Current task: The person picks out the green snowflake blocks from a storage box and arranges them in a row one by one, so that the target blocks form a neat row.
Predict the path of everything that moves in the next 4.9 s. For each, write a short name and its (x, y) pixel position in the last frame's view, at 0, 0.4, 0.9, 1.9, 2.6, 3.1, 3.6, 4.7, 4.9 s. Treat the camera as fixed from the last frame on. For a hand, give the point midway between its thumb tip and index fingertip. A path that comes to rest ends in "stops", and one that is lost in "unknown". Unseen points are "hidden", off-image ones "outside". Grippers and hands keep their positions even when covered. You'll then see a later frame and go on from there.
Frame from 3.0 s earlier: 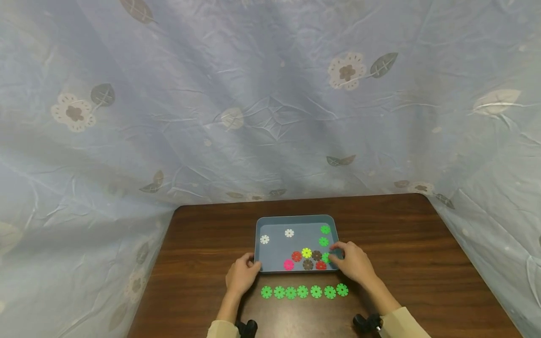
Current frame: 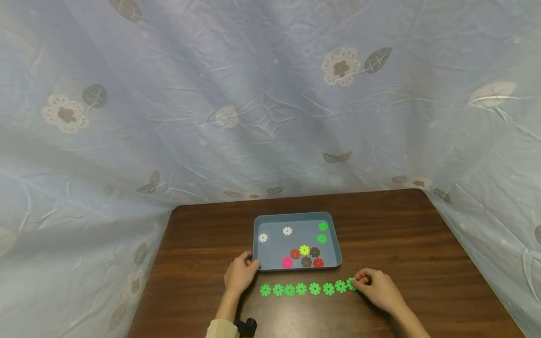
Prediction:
green snowflake block: (321, 238) (321, 238) (321, 238) (321, 238) (323, 242) (328, 243) (349, 261) (363, 279) (363, 280)
right hand: (351, 280) (351, 279) (338, 249) (321, 238) (323, 242) (329, 244) (350, 259) (362, 273) (357, 264)

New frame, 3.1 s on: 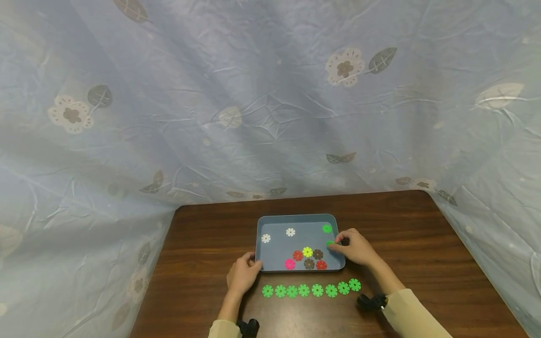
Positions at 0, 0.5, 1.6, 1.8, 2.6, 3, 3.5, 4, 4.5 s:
green snowflake block: (330, 244) (352, 263) (367, 281) stops
green snowflake block: (327, 228) (327, 228) (327, 228) (327, 228) (327, 228) (327, 229) (327, 230) (327, 237) (333, 240)
right hand: (332, 245) (353, 261) (365, 275) (360, 266) (332, 230) (326, 227) (324, 230) (326, 237) (334, 242)

